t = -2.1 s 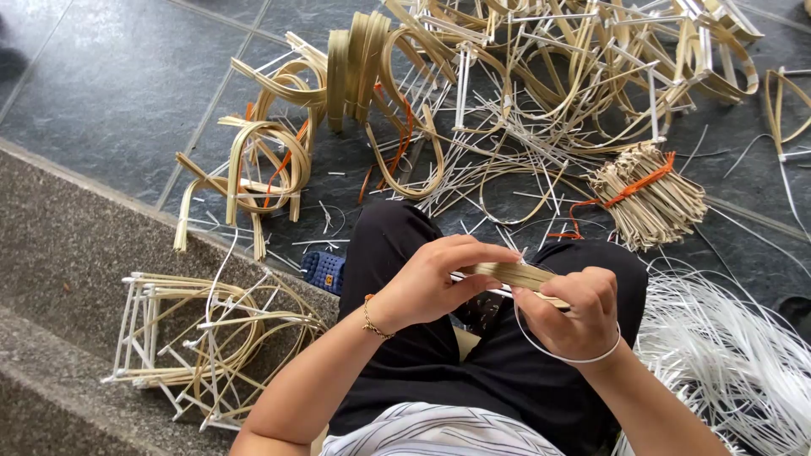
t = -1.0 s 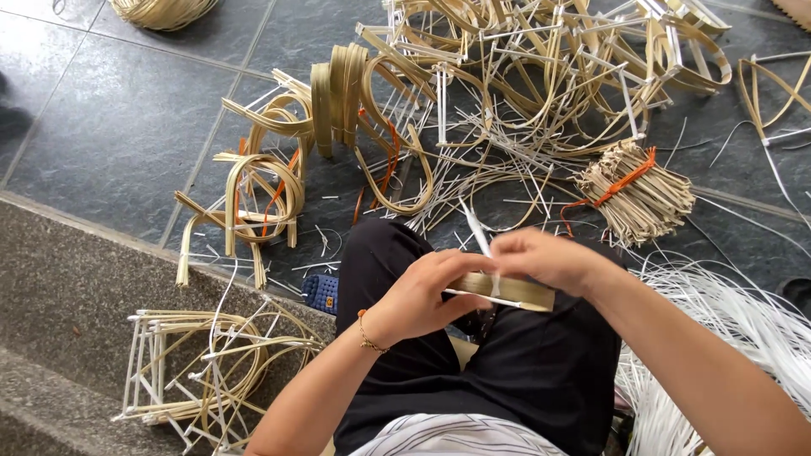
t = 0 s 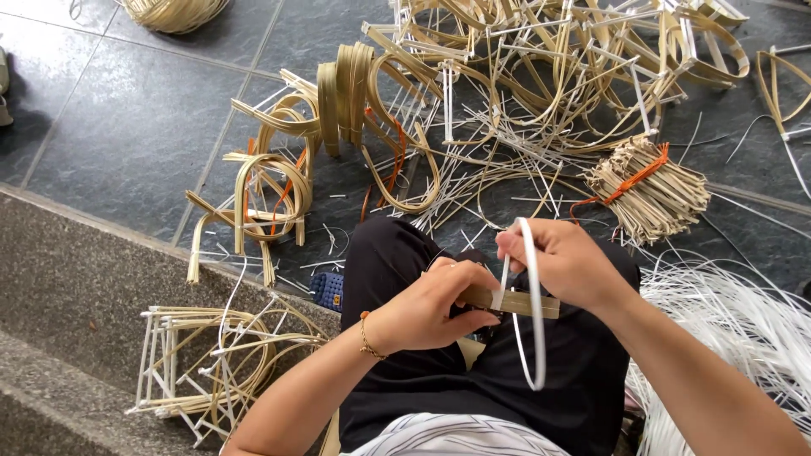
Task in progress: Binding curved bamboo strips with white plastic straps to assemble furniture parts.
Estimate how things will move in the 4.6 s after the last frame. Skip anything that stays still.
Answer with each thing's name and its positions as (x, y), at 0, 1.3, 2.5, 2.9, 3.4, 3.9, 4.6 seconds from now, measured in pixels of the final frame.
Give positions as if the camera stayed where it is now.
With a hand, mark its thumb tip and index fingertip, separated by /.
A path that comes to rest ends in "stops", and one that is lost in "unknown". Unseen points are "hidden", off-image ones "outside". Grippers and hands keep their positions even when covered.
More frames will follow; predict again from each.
curved bamboo frame with white crossbars: (513, 303) (497, 302) (507, 292) (492, 299) (507, 302) (503, 294) (505, 300)
white plastic strap: (532, 285) (510, 292) (495, 292) (564, 310) (569, 204) (504, 341) (490, 297)
left hand: (491, 323)/(496, 297) (491, 324)/(501, 303) (490, 304)/(501, 281) (491, 318)/(507, 299) (486, 319)/(501, 293) (488, 307)/(495, 284) (489, 317)/(500, 291)
right hand: (505, 235)/(505, 253) (526, 271)/(523, 268) (500, 311)/(492, 320) (519, 285)/(516, 284) (586, 180)/(579, 201) (501, 339)/(501, 332) (555, 228)/(567, 243)

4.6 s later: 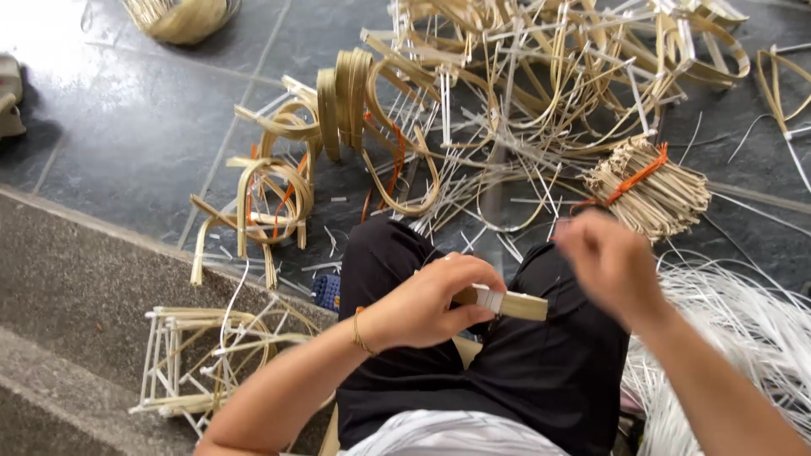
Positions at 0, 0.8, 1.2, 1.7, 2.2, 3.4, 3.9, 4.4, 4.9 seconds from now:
curved bamboo frame with white crossbars: (507, 303) (507, 304) (500, 304) (503, 303) (510, 304) (498, 300) (479, 300) stops
white plastic strap: (492, 299) (465, 261) (493, 302) (515, 350) (516, 264) (545, 345) (595, 277) (577, 274) (548, 276)
left hand: (490, 319)/(502, 293) (477, 317)/(472, 281) (476, 311)/(484, 285) (478, 316)/(496, 297) (490, 325)/(505, 295) (503, 320)/(494, 291) (508, 328)/(485, 287) (515, 327)/(483, 289) (509, 321)/(483, 288)
right hand: (559, 230)/(570, 246) (471, 248)/(471, 258) (501, 269)/(511, 268) (502, 352)/(507, 345) (515, 281)/(511, 292) (685, 214)/(663, 205) (507, 286)/(502, 275) (503, 282)/(503, 272) (498, 288)/(494, 275)

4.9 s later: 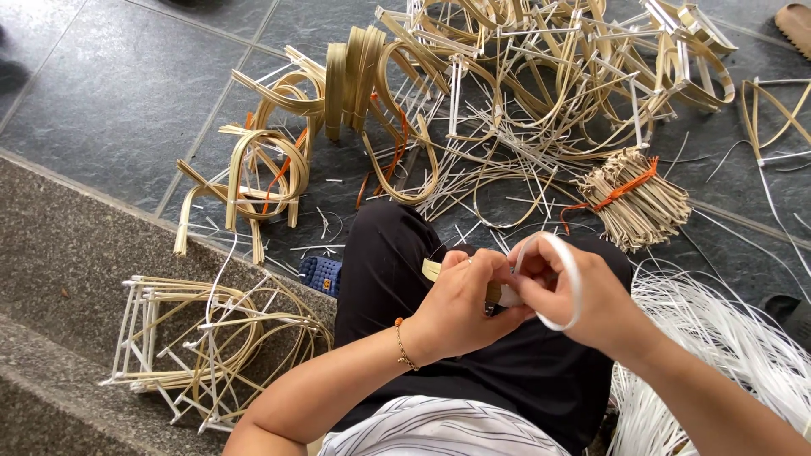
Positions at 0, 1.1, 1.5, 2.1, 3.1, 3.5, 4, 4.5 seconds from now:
curved bamboo frame with white crossbars: (494, 293) (502, 297) (530, 296) (532, 297) (543, 317) (542, 278) (567, 287) (548, 270)
white plastic strap: (570, 272) (490, 333) (616, 262) (656, 306) (462, 283) (540, 247) (501, 275) (510, 279)
left hand: (526, 313)/(506, 277) (521, 275)/(518, 264) (530, 262)/(537, 244) (509, 300)/(529, 274) (460, 278)/(469, 277) (459, 273)/(468, 269) (473, 274)/(480, 270) (494, 283)/(500, 274)
right hand: (518, 280)/(514, 266) (504, 320)/(483, 310) (561, 270)/(546, 279) (612, 323)/(576, 329) (476, 277)/(479, 274) (636, 259)/(632, 256) (492, 303)/(497, 295) (504, 301)/(494, 290)

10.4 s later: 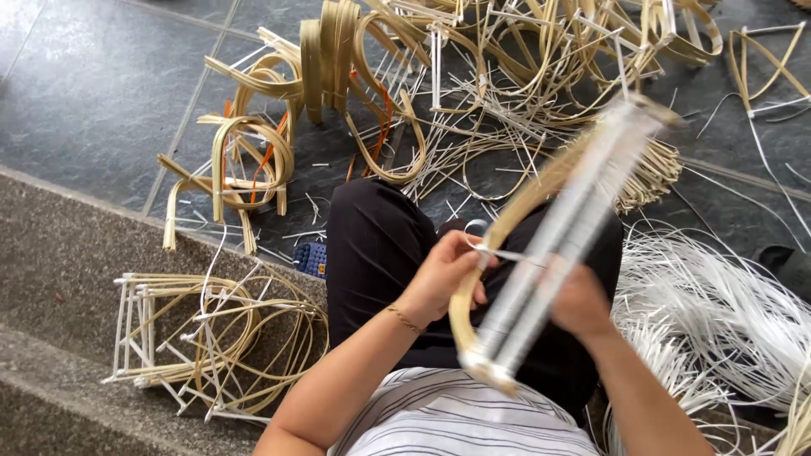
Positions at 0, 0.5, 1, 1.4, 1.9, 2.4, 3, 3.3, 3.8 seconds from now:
curved bamboo frame with white crossbars: (539, 241) (427, 218) (474, 197) (447, 166) (430, 177) (397, 170) (390, 165) (394, 163) (440, 137)
white plastic strap: (504, 255) (545, 274) (575, 310) (555, 290) (543, 285) (501, 268) (431, 220) (508, 242) hidden
green-handled scissors: hidden (605, 448) (605, 448) (577, 427) (599, 437) (550, 345) (529, 302) (528, 302) (604, 411)
left hand: (477, 255)/(478, 247) (495, 250)/(529, 258) (517, 270)/(531, 282) (497, 242)/(516, 233) (474, 232)/(499, 228) (441, 217)/(479, 213) (431, 209)/(462, 211) (438, 211)/(466, 221) (424, 222)/(418, 184)
right hand: (546, 269)/(538, 272) (649, 273)/(642, 300) (631, 374)/(620, 371) outside/(584, 433) outside/(614, 432) (535, 382)/(559, 331) (521, 332)/(546, 289) (520, 332)/(544, 289) (589, 410)/(619, 399)

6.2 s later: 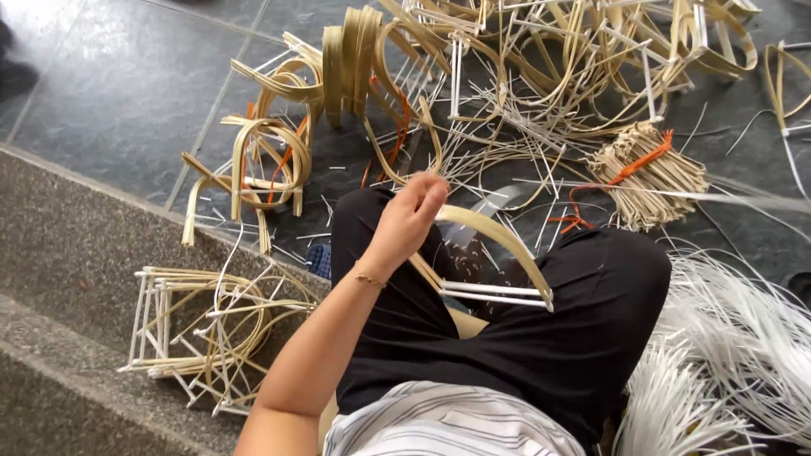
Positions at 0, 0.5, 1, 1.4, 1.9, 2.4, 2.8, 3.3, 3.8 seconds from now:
curved bamboo frame with white crossbars: (488, 247) (485, 280) (475, 283) (490, 293) (488, 292) (496, 285) (499, 298) stops
white plastic strap: hidden (586, 343) (558, 342) (505, 232) (468, 285) (465, 339) (491, 254) (504, 203) (477, 336)
left hand: (442, 190)/(444, 195) (470, 265)/(457, 271) (466, 291)/(472, 266) (466, 296)/(481, 275) (463, 296)/(469, 276) (461, 287)/(468, 269) (460, 308)/(469, 282) (456, 300)/(463, 280) (461, 300)/(465, 282)

